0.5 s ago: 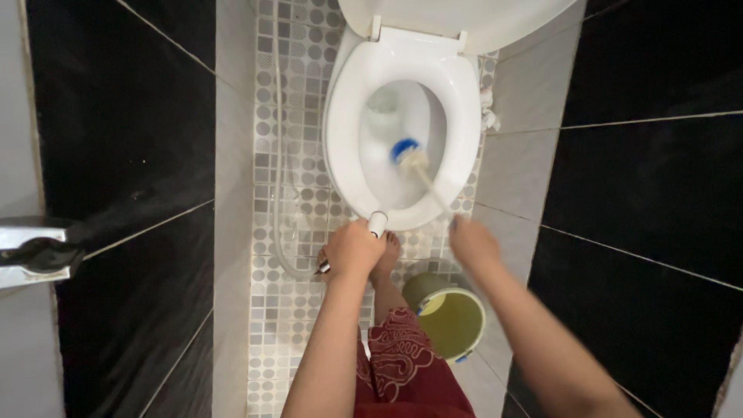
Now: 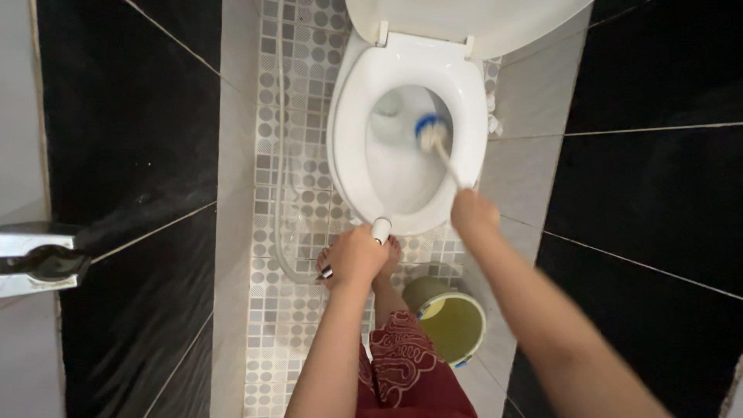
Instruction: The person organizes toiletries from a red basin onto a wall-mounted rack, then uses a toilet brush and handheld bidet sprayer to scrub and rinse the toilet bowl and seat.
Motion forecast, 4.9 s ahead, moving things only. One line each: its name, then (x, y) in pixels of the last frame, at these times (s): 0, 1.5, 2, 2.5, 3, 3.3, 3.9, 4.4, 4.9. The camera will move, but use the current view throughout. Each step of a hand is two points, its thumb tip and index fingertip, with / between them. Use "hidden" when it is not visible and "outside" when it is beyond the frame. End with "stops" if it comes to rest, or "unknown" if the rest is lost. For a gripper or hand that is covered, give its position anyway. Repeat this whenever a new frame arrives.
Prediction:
white and blue toilet brush: (442, 154) (417, 181) (425, 167) (483, 187) (463, 235) (445, 225) (447, 190) (493, 199) (500, 194)
white handheld bidet sprayer: (380, 232) (371, 205) (402, 178) (445, 176) (433, 195) (428, 196) (425, 191) (415, 188) (401, 181)
round blue brush holder: hidden hidden (443, 186) (443, 186) (443, 186) (443, 186) (443, 186) (484, 196) (488, 191)
left hand: (386, 236)/(374, 237) (380, 215)/(364, 214) (414, 186)/(398, 187) (457, 180)/(442, 183) (447, 198)/(432, 198) (441, 197)/(427, 197) (439, 191)/(424, 192) (428, 188)/(415, 191) (414, 181)/(402, 187)
right hand: (464, 202)/(466, 203) (443, 241)/(450, 248) (452, 234)/(447, 235) (515, 264)/(506, 269) (475, 269)/(477, 275) (458, 258)/(459, 260) (454, 212)/(450, 213) (505, 213)/(505, 214) (494, 211)/(502, 202)

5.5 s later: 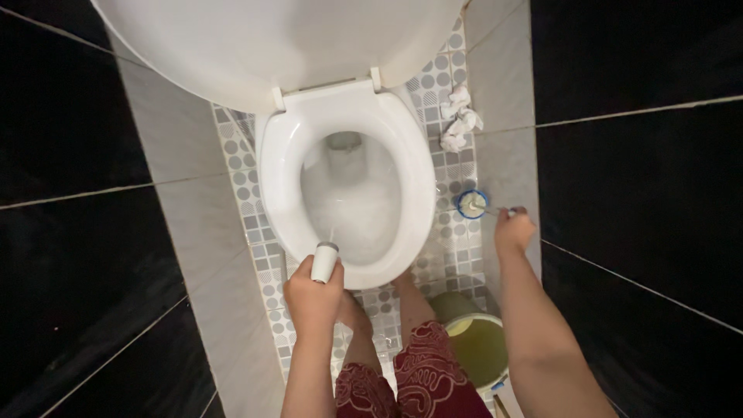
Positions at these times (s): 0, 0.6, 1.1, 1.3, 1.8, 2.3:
white and blue toilet brush: (488, 209) (498, 216) (496, 218) (496, 219) (489, 231) (475, 255)
white handheld bidet sprayer: (324, 264) (339, 262) (343, 258) (343, 258) (326, 263) (260, 308)
left hand: (336, 261)/(328, 269) (352, 259)/(346, 266) (358, 254)/(349, 258) (358, 254)/(349, 258) (340, 260)/(332, 264) (275, 298)/(267, 295)
right hand: (498, 211)/(506, 212) (511, 231)/(525, 223) (503, 241)/(509, 225) (502, 242)/(511, 222) (463, 162)/(475, 137) outside

